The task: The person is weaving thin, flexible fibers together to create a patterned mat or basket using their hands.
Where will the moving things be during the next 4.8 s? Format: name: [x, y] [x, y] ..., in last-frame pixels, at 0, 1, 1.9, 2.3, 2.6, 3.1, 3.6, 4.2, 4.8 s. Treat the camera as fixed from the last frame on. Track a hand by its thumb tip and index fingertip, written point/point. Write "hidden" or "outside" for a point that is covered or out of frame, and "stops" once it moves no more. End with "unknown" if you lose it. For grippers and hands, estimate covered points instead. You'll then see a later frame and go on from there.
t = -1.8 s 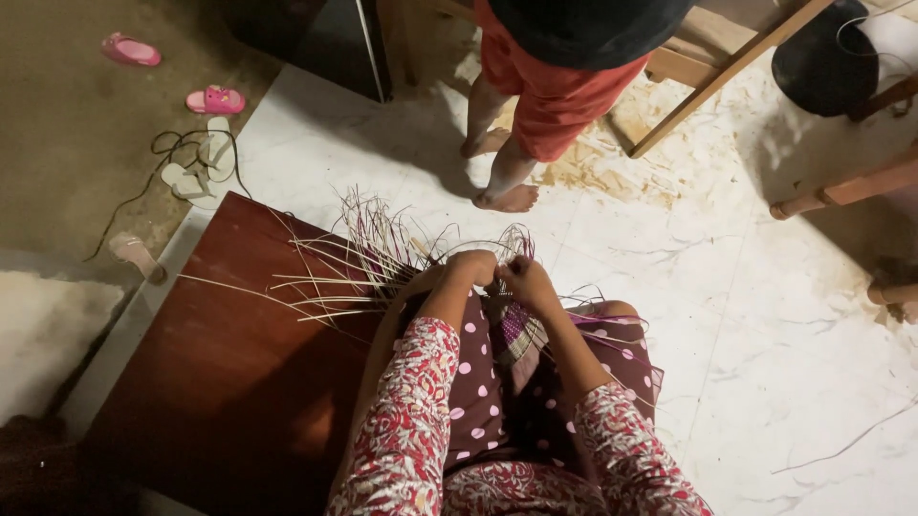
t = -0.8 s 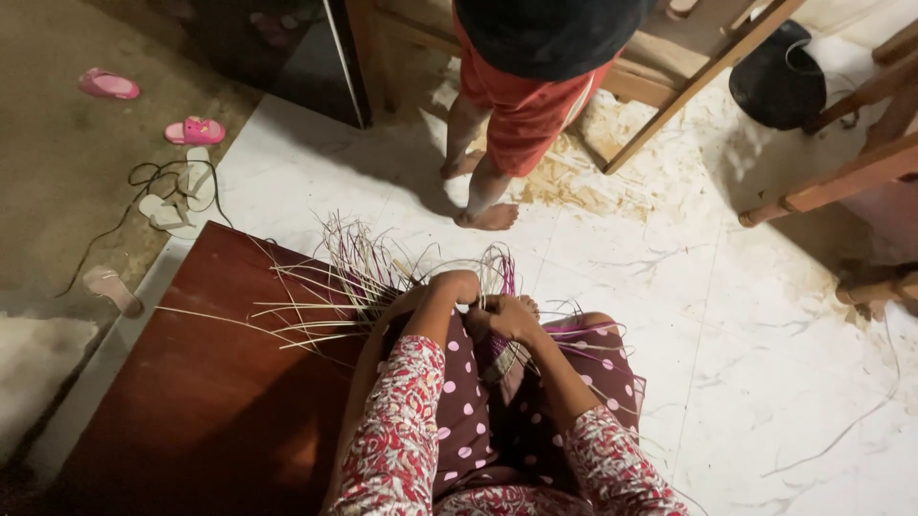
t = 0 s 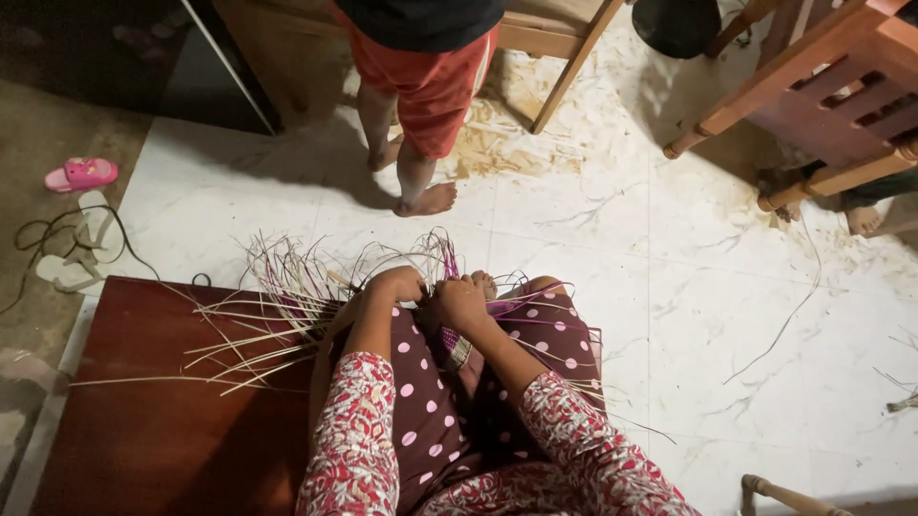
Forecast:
left hand: [417, 296]/[420, 297] [420, 295]/[423, 295] [413, 293]/[412, 298] [421, 303]/[420, 305] [423, 299]/[418, 301] [436, 289]/[419, 299] [420, 301]/[414, 303] stops
right hand: [437, 302]/[440, 299] [428, 295]/[433, 298] [421, 308]/[430, 306] [430, 285]/[438, 298] [428, 294]/[434, 300] [415, 306]/[423, 306] [427, 308]/[437, 304] [429, 286]/[434, 289] [429, 302]/[434, 305]

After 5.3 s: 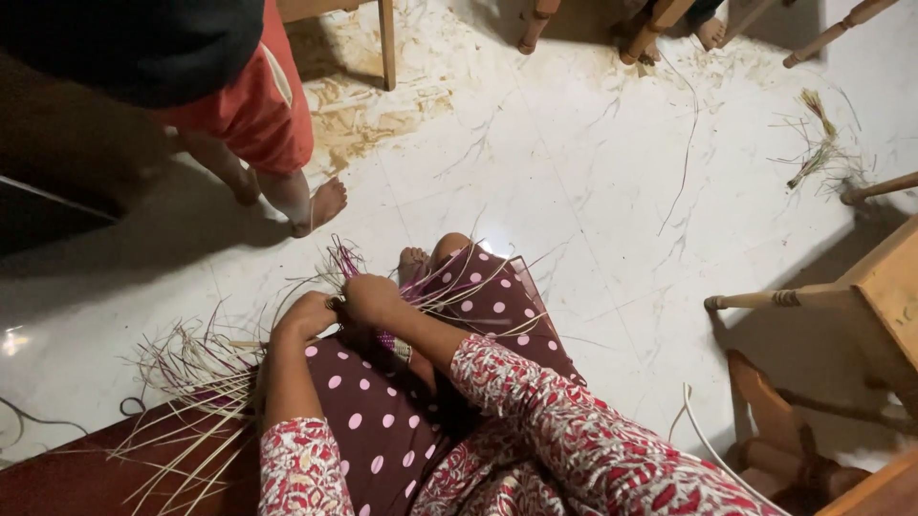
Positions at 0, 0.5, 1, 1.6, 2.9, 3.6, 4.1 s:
right hand: [343, 308]/[351, 307] [337, 329]/[347, 324] [352, 316]/[363, 315] [354, 302]/[362, 303] [358, 314]/[363, 315] [360, 310]/[365, 311] [339, 305]/[350, 301]

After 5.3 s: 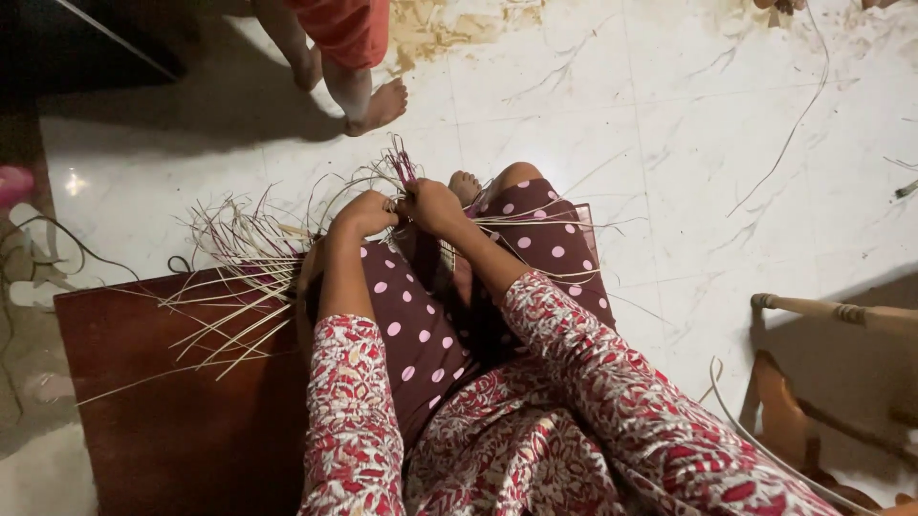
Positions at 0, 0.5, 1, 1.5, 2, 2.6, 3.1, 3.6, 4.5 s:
right hand: [402, 203]/[409, 203] [410, 225]/[417, 228] [410, 223]/[416, 224] [408, 216]/[412, 211] [408, 226]/[418, 224] [405, 209]/[413, 207] [417, 226]/[421, 220] [403, 211]/[416, 216] [418, 217]/[425, 218]

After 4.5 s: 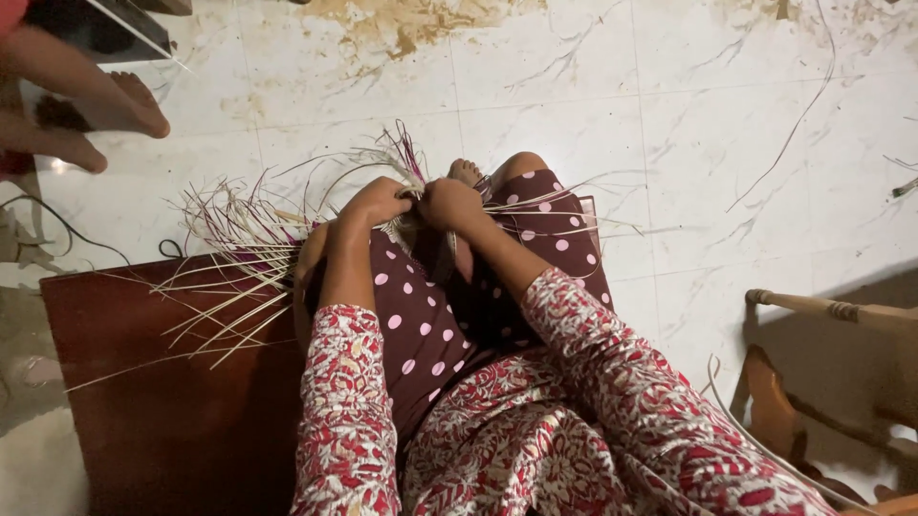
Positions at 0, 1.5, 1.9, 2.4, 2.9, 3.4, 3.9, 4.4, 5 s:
right hand: [421, 207]/[428, 208] [422, 196]/[427, 188] [430, 204]/[431, 201] [427, 193]/[432, 188] [432, 207]/[434, 200] [424, 188]/[431, 183] [432, 206]/[433, 201] [419, 198]/[427, 195] [429, 209]/[433, 200]

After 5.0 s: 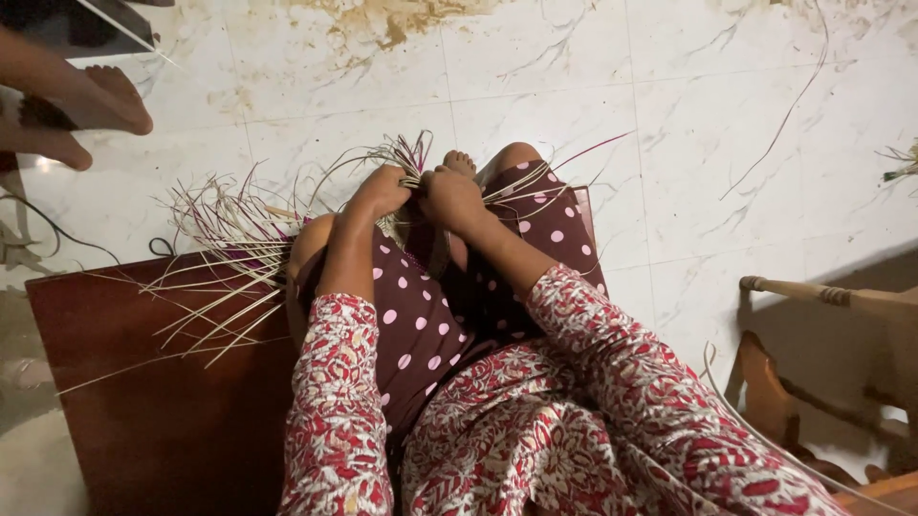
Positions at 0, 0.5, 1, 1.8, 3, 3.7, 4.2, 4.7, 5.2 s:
left hand: [406, 196]/[406, 194] [406, 195]/[408, 191] [408, 188]/[413, 190] [410, 189]/[416, 184] [379, 178]/[394, 171] [395, 174]/[405, 158] [412, 171]/[404, 161] [407, 166]/[401, 160] [391, 159]/[388, 153]
right hand: [422, 200]/[425, 191] [418, 183]/[423, 172] [421, 195]/[430, 188] [424, 173]/[438, 181] [406, 172]/[414, 168] [379, 237]/[399, 229] [421, 213]/[418, 203] [428, 208]/[422, 197] [436, 236]/[430, 220]

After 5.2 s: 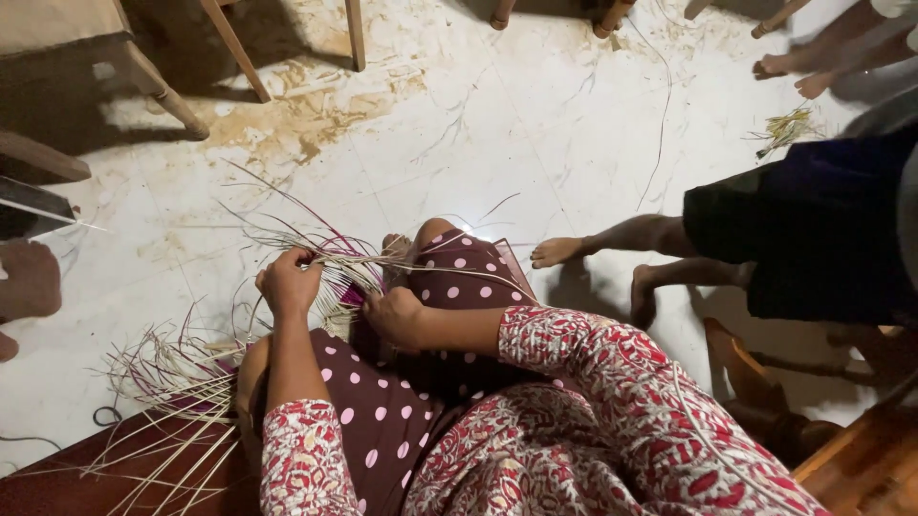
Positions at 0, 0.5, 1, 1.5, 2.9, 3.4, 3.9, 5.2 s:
purple and cream fiber weaving: [347, 290] [343, 293] [348, 300] [338, 311] [356, 306] [353, 308] [350, 308] [344, 305]
left hand: [317, 265]/[313, 260] [311, 254]/[305, 251] [288, 243]/[290, 245] [275, 212]/[278, 214] [260, 218]/[254, 214] [426, 337]/[423, 330] [428, 340]/[420, 343] [450, 359]/[434, 353]
right hand: [379, 322]/[371, 309] [366, 300]/[364, 302] [394, 301]/[395, 293] [370, 238]/[365, 236] [485, 358]/[488, 358] [353, 251]/[362, 268] [329, 256]/[339, 266] [341, 288]/[346, 251]

